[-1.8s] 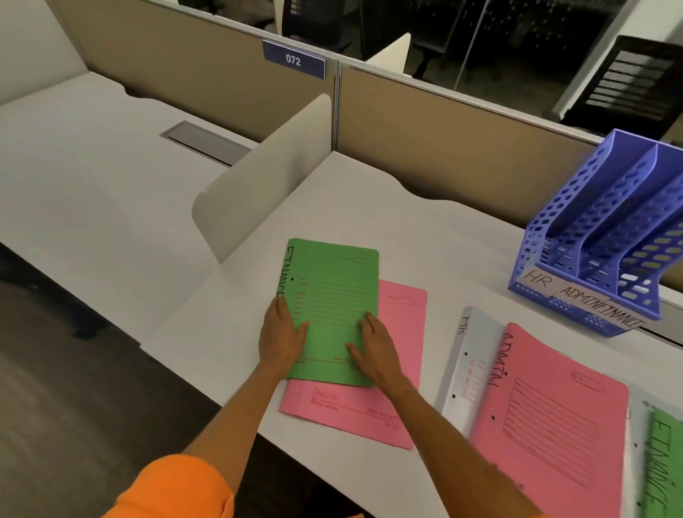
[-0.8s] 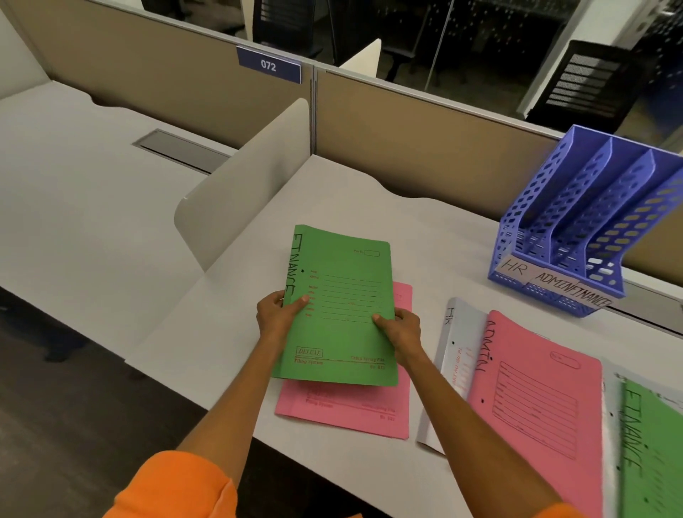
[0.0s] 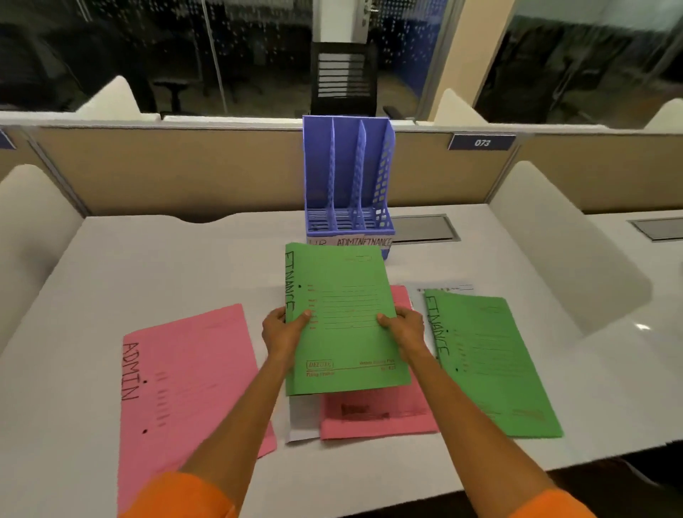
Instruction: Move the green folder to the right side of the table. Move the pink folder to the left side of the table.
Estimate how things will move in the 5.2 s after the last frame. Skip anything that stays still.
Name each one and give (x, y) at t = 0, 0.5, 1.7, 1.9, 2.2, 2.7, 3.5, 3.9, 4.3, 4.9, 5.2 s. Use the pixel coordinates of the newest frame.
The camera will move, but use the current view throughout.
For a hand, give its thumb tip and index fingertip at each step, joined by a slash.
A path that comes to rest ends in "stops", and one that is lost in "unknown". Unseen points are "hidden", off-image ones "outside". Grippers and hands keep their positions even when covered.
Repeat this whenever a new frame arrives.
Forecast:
green FINANCE folder: (341, 316) (459, 332) (498, 363) (505, 366) (516, 369) (502, 356) stops
pink ADMIN folder with black print: (376, 406) (376, 406) (376, 406) (376, 406) (376, 406) (376, 406) (376, 406) (387, 356) (391, 359) (396, 359) (382, 343)
left hand: (312, 316)/(298, 312) (428, 334)/(415, 325) (468, 372)/(447, 355) (477, 375)/(457, 358) (483, 378)/(461, 361) (443, 334)/(422, 308) (341, 348)/(324, 326) (337, 363)/(331, 358) (356, 359)/(340, 349) (358, 360)/(334, 350) (345, 343)/(323, 334)
right hand: (377, 320)/(383, 314) (492, 335)/(501, 332) (527, 368)/(542, 365) (534, 367)/(549, 366) (541, 368)/(555, 367) (488, 328)/(505, 321) (387, 338)/(400, 321) (390, 342)/(405, 322) (393, 348)/(403, 336) (409, 333)/(424, 327) (405, 318)/(405, 328)

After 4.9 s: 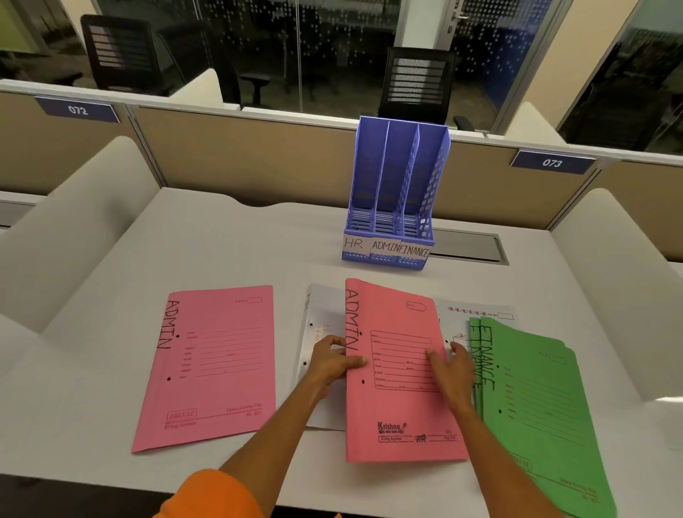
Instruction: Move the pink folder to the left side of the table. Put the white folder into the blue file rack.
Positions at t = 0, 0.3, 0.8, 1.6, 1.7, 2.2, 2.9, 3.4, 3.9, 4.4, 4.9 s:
pink ADMIN folder with black print: (401, 368) (391, 348) (330, 333) (219, 355) (221, 356) (223, 358) (215, 358) stops
white HR folder with red print: (458, 331) (458, 331) (458, 331) (458, 331) (458, 331) (458, 331) (458, 331) (458, 331) (458, 331) (461, 369) (463, 367)
left hand: (368, 362)/(348, 347) (358, 342)/(340, 329) (291, 328)/(272, 323) (172, 355)/(159, 348) (175, 356)/(163, 348) (184, 350)/(156, 335) (308, 338)/(295, 311) (370, 348)/(362, 321) (436, 370)/(422, 347) (455, 376)/(443, 371) (461, 378)/(441, 359)
right hand: (428, 348)/(448, 347) (427, 332)/(427, 343) (361, 318)/(364, 319) (249, 337)/(261, 331) (248, 342)/(265, 331) (248, 341)/(270, 324) (345, 328)/(371, 311) (403, 348)/(431, 336) (467, 372)/(486, 354) (473, 381)/(509, 371) (478, 382)/(505, 373)

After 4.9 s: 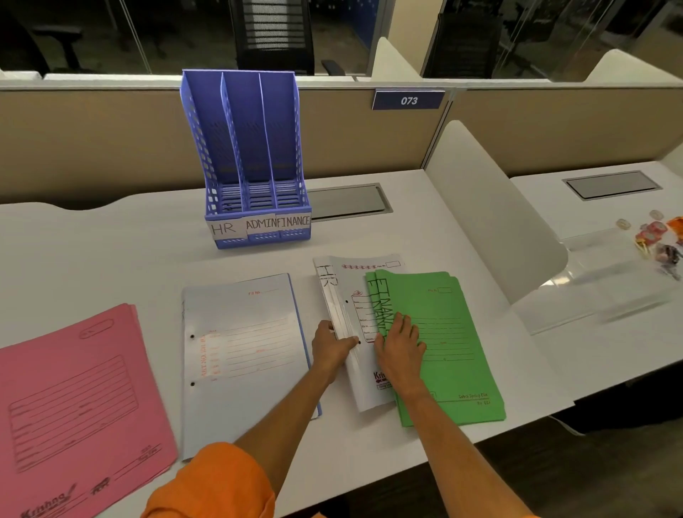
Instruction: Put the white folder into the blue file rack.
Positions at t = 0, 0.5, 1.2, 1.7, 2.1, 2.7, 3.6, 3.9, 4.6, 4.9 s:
white HR folder with red print: (361, 329) (339, 332) (271, 343) (262, 348) (260, 349) (254, 351) (261, 351) (265, 345) (273, 306) (269, 300)
left hand: (360, 341)/(340, 328) (316, 343)/(297, 331) (223, 358)/(209, 345) (214, 366)/(192, 360) (200, 354)/(177, 345) (187, 347)/(167, 332) (229, 344)/(211, 357) (235, 332)/(217, 330) (251, 303)/(224, 292) (239, 304)/(219, 292)
right hand: (378, 337)/(401, 320) (381, 340)/(402, 321) (313, 321)/(328, 318) (306, 338)/(312, 321) (293, 327)/(311, 313) (265, 329)/(285, 306) (279, 341)/(300, 319) (278, 337)/(300, 320) (314, 283)/(314, 283) (308, 271)/(306, 269)

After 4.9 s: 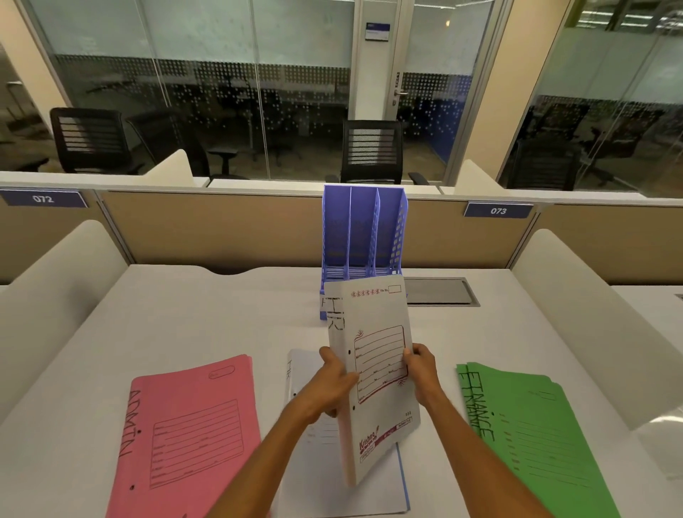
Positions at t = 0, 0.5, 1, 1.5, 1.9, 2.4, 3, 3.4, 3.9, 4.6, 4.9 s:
white HR folder with red print: (376, 372) (343, 313) (311, 223) (326, 184) (330, 192) (330, 206) (330, 223) (326, 224) (320, 229) stops
white HR folder with blue edge: (331, 454) (331, 454) (331, 454) (331, 454) (331, 454) (331, 454) (331, 454) (331, 454) (331, 454) (331, 454) (334, 422)
left hand: (357, 369)/(340, 356) (335, 321)/(318, 310) (315, 250)/(298, 241) (329, 225)/(312, 218) (335, 230)/(317, 223) (334, 243)/(318, 237) (338, 262)/(319, 258) (338, 275)/(316, 267) (331, 314)/(312, 296) (309, 391)/(294, 375) (296, 410)/(285, 413)
right hand: (406, 351)/(403, 349) (377, 301)/(375, 297) (353, 305)/(363, 286) (344, 308)/(356, 284) (343, 311)/(356, 286) (344, 313)/(356, 286) (343, 314)/(356, 287) (344, 315)/(356, 286) (341, 327)/(359, 302) (339, 388)/(358, 357) (346, 420)/(362, 390)

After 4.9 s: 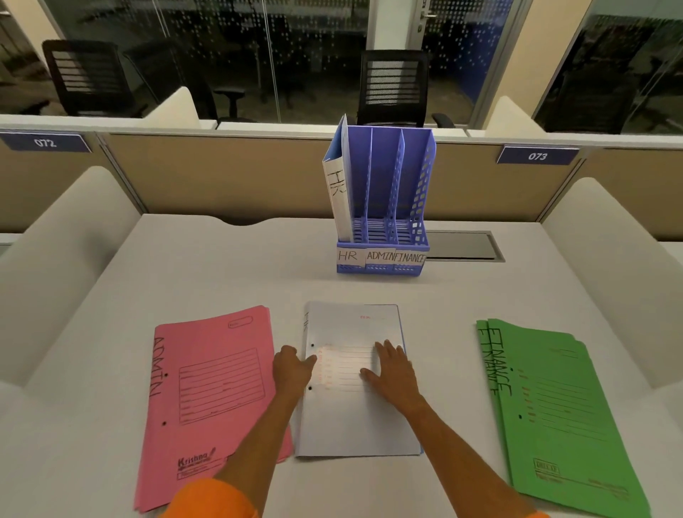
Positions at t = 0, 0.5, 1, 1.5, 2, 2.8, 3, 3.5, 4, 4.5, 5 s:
white HR folder with blue edge: (355, 377) (362, 370) (383, 320) (393, 285) (341, 165) (351, 138) (355, 146) (358, 176) (354, 176) (350, 181) (350, 181)
left hand: (314, 360)/(303, 362) (336, 351)/(326, 338) (370, 304)/(353, 291) (374, 286)/(358, 270) (352, 215)/(326, 202) (359, 177)/(336, 165) (363, 188)/(338, 177) (366, 216)/(347, 202) (370, 230)/(351, 223) (361, 270)/(342, 248) (362, 300)/(342, 277)
right hand: (363, 370)/(380, 343) (369, 354)/(385, 336) (429, 309)/(425, 314) (438, 273)/(434, 269) (395, 262)/(403, 246) (377, 269)/(386, 240) (375, 274)/(385, 243) (375, 273)/(386, 241) (376, 271)/(386, 238) (371, 283)/(388, 254) (372, 313)/(391, 287)

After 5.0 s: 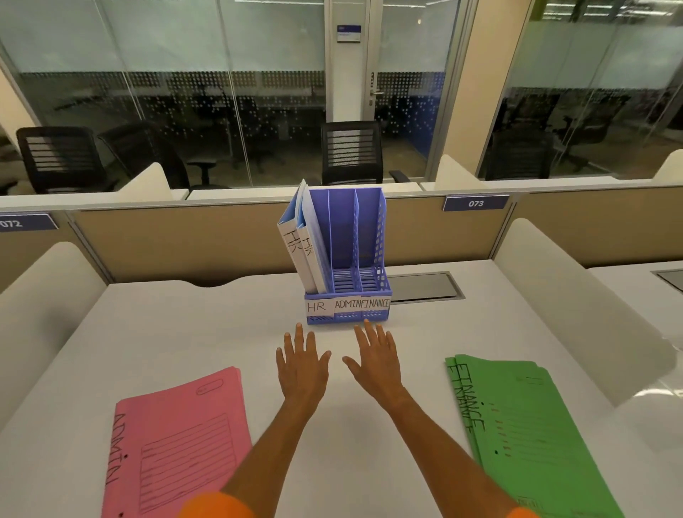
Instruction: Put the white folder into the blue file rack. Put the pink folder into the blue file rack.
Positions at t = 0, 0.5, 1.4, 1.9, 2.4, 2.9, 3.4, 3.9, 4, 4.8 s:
pink ADMIN folder with black print: (179, 446) (179, 446) (179, 446) (179, 446) (189, 471) (207, 451) (296, 355) (349, 319) (355, 310) (319, 198)
left hand: (329, 349)/(308, 329) (395, 368)/(376, 344) (303, 381)/(284, 362) (170, 436)/(144, 426) (152, 471)/(111, 473) (171, 436)/(144, 424) (266, 344)/(245, 332) (321, 327)/(309, 318) (323, 322)/(315, 313) (321, 231)/(312, 226)
right hand: (340, 361)/(357, 333) (419, 374)/(435, 348) (325, 385)/(338, 355) (218, 441)/(226, 401) (216, 466)/(222, 433) (231, 435)/(242, 417) (342, 328)/(337, 343) (395, 312)/(388, 310) (399, 304)/(393, 301) (360, 285)/(365, 270)

